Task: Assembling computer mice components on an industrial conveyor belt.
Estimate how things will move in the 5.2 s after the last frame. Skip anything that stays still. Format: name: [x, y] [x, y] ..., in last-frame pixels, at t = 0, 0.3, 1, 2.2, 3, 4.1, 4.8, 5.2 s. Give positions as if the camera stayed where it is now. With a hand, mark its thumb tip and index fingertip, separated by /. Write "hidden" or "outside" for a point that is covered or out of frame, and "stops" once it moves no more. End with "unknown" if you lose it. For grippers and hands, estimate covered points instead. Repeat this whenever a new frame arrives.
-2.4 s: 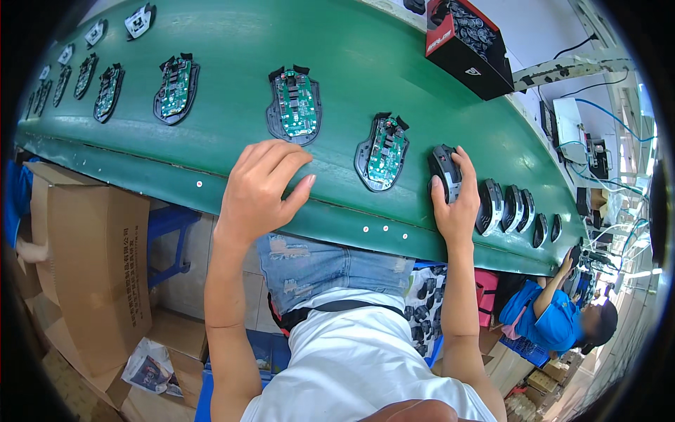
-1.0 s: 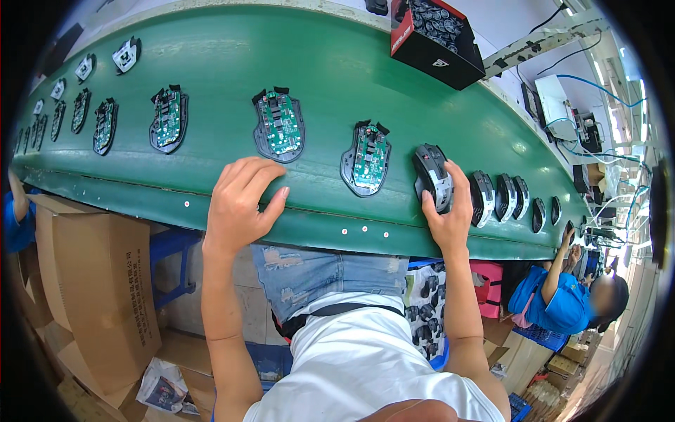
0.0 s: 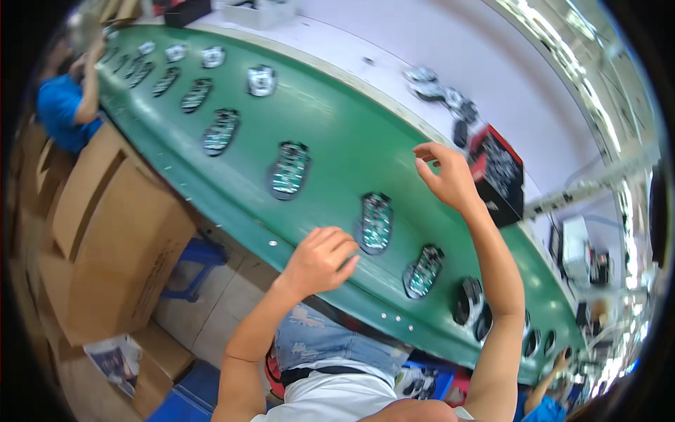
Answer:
mouse base with green circuit board: [423, 271] [423, 271] [423, 271] [433, 276] [433, 277] [433, 279] stops
mouse base with green circuit board: [374, 223] [374, 223] [374, 223] [374, 223] [374, 223] [374, 223] [382, 238] [400, 235]
small black scroll wheel: hidden hidden hidden [453, 262] [441, 259] stops
left hand: [355, 258]/[353, 249] [350, 255]/[349, 246] [388, 284]/[398, 246] [415, 300]/[440, 256] [412, 302]/[440, 242] [414, 299]/[441, 237] [373, 270]/[389, 220] [386, 263]/[412, 217]
right hand: [417, 164]/[418, 152] [313, 110]/[316, 87] [476, 170]/[488, 170] [452, 272]/[455, 259] [439, 265]/[449, 253] [439, 266]/[440, 249] [472, 179]/[477, 172] [480, 171]/[481, 171]

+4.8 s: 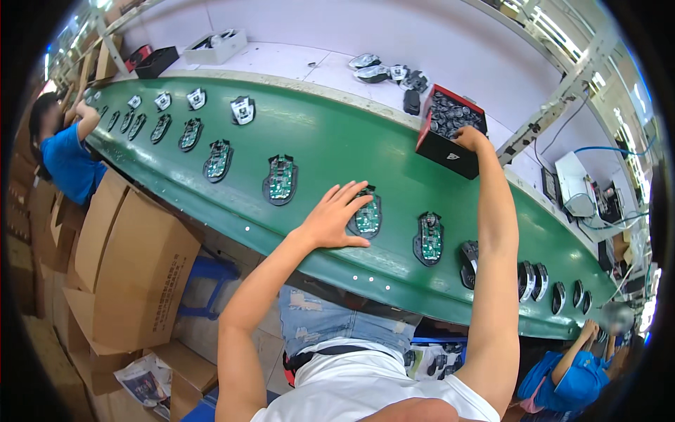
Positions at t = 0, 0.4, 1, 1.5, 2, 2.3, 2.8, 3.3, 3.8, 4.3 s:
mouse base with green circuit board: [365, 213] [379, 205] [379, 215] [378, 215] [377, 216] [377, 216] [377, 217] [378, 216] [376, 215] [370, 220]
mouse base with green circuit board: [280, 179] [280, 179] [280, 179] [280, 179] [280, 179] [280, 179] [280, 179] [280, 179] [280, 179] [274, 194]
small black scroll wheel: hidden hidden [391, 198] [391, 195] [386, 197] [387, 197] [385, 199] [387, 198] [387, 196] [375, 200]
left hand: [366, 245]/[369, 197] [377, 236]/[389, 188] [376, 242]/[383, 192] [377, 244]/[384, 194] [376, 244]/[384, 194] [376, 244]/[384, 194] [376, 244]/[384, 196] [377, 242]/[384, 193] [376, 241]/[386, 194] [289, 219]/[280, 174]
right hand: [448, 143]/[452, 135] [451, 132]/[453, 133] [395, 211]/[394, 191] [400, 202]/[395, 190] [392, 207]/[394, 188] [391, 208]/[391, 191] [392, 207]/[389, 193] [393, 205]/[396, 194] [393, 207]/[395, 195] [434, 137]/[443, 138]

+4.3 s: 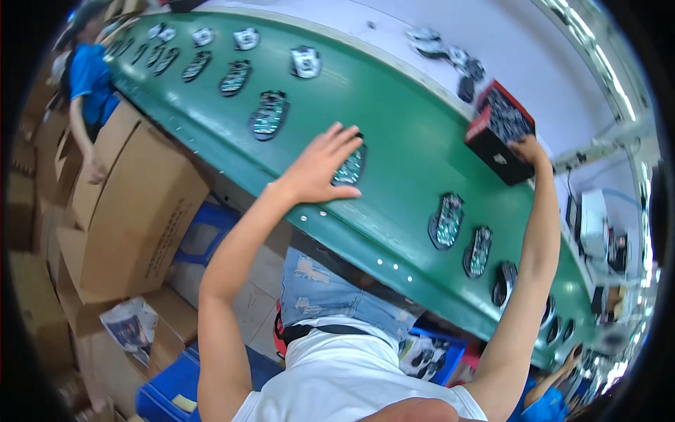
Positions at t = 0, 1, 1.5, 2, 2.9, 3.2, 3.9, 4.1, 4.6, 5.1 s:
mouse base with green circuit board: [349, 164] [403, 188] [397, 184] [397, 190] [399, 199] [399, 202] [417, 202] stops
mouse base with green circuit board: [269, 115] [269, 115] [269, 115] [269, 115] [269, 115] [269, 115] [269, 115] [294, 121] [372, 143] [370, 143]
small black scroll wheel: hidden [439, 182] [414, 162] [410, 166] [404, 185] [406, 184] [426, 182] stops
left hand: [355, 192]/[358, 141] [404, 223]/[419, 159] [390, 226]/[410, 150] [388, 227]/[406, 154] unknown
right hand: [508, 146]/[515, 150] [435, 192]/[438, 169] [419, 177]/[427, 160] [419, 175]/[428, 163] [428, 178]/[433, 170] [425, 178]/[431, 168] [523, 132]/[524, 127] [508, 145]/[506, 141] [530, 122]/[539, 128] [449, 141]/[449, 118]

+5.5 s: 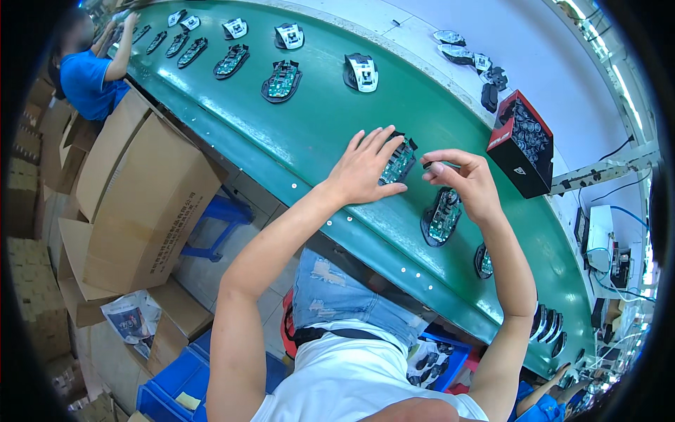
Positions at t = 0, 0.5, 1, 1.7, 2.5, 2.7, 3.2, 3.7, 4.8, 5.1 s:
mouse base with green circuit board: [397, 161] [397, 164] [401, 167] [402, 171] [411, 176] [414, 182] stops
mouse base with green circuit board: [282, 81] [282, 81] [282, 81] [282, 81] [282, 81] [282, 81] [357, 136] [363, 144] [369, 152] [375, 152]
small black scroll wheel: [428, 165] [409, 145] [411, 147] [410, 154] [425, 163] stops
left hand: [401, 186]/[400, 137] [400, 191]/[397, 137] [403, 194]/[402, 143] [407, 193]/[408, 143] [406, 207]/[406, 149] [369, 124]/[357, 85] [354, 162]/[343, 123] [368, 161]/[364, 126] [381, 177]/[377, 119] [387, 181]/[384, 123]
right hand: [434, 164]/[424, 156] [407, 152]/[413, 137] [414, 154]/[420, 143] [417, 152]/[424, 145] [505, 118]/[505, 106] [535, 158]/[535, 156] [529, 146]/[528, 135] [401, 137]/[392, 125] [398, 131]/[404, 118] [394, 141]/[401, 130]

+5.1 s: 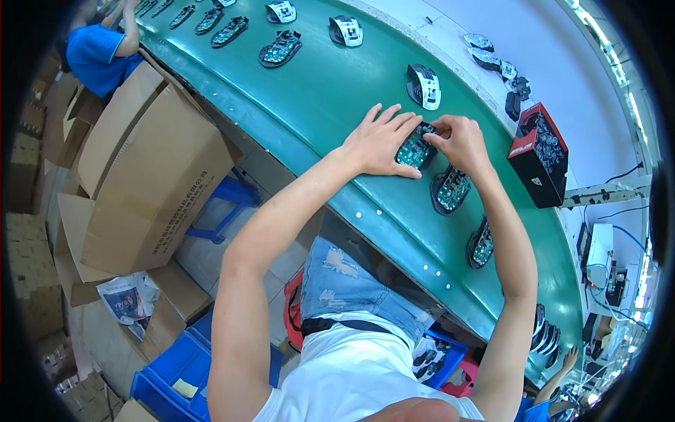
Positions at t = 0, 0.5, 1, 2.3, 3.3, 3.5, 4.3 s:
mouse base with green circuit board: [450, 188] [450, 188] [450, 188] [459, 194] [460, 204] stops
mouse base with green circuit board: [417, 149] [418, 151] [421, 154] hidden [431, 179] stops
black and silver mouse top shell: [423, 87] [423, 87] [423, 87] [423, 87] [423, 87] [443, 104] [436, 103]
small black scroll wheel: [465, 167] [465, 167] [465, 167] [475, 180] stops
small black scroll wheel: [430, 130] [432, 132] [432, 139] hidden [444, 151] stops
left hand: [416, 175]/[418, 118] [420, 173]/[425, 121] [419, 178]/[424, 126] [435, 204]/[451, 168] [409, 90]/[415, 64] [438, 123]/[452, 97] [431, 117]/[428, 98]
right hand: [426, 137]/[433, 126] [427, 138]/[434, 122] [513, 137]/[514, 128] [472, 188]/[477, 170] [546, 166]/[545, 162] [552, 166]/[552, 167] [538, 161]/[541, 156]

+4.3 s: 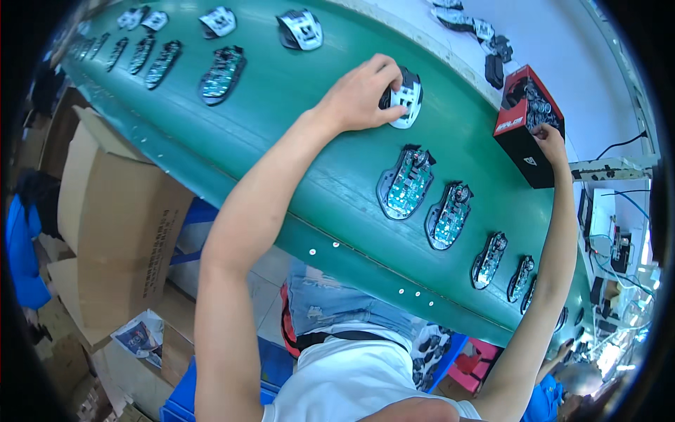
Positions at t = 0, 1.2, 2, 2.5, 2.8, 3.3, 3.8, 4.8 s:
mouse base with green circuit board: [221, 75] [322, 178] [334, 187] [338, 192] [340, 192] [339, 195] [352, 195] [352, 195]
black and silver mouse top shell: [402, 98] [394, 106] [394, 106] [394, 106] [394, 106] [394, 106] [425, 106] [534, 282]
small black scroll wheel: hidden [338, 147] [344, 153] [349, 154] [350, 157] [347, 166] [364, 171] [364, 171]
left hand: [399, 109]/[392, 86] [345, 204]/[327, 157] [351, 223]/[327, 166] [353, 223]/[338, 153] [355, 223]/[342, 151] [348, 205]/[320, 159] [315, 188]/[312, 156] [278, 178]/[275, 152]
right hand: [532, 134]/[534, 129] [348, 158]/[346, 132] [351, 160]/[352, 144] [356, 161]/[357, 141] [359, 161]/[364, 149] [384, 73]/[410, 57] [398, 81]/[407, 50] [531, 280]/[544, 274]

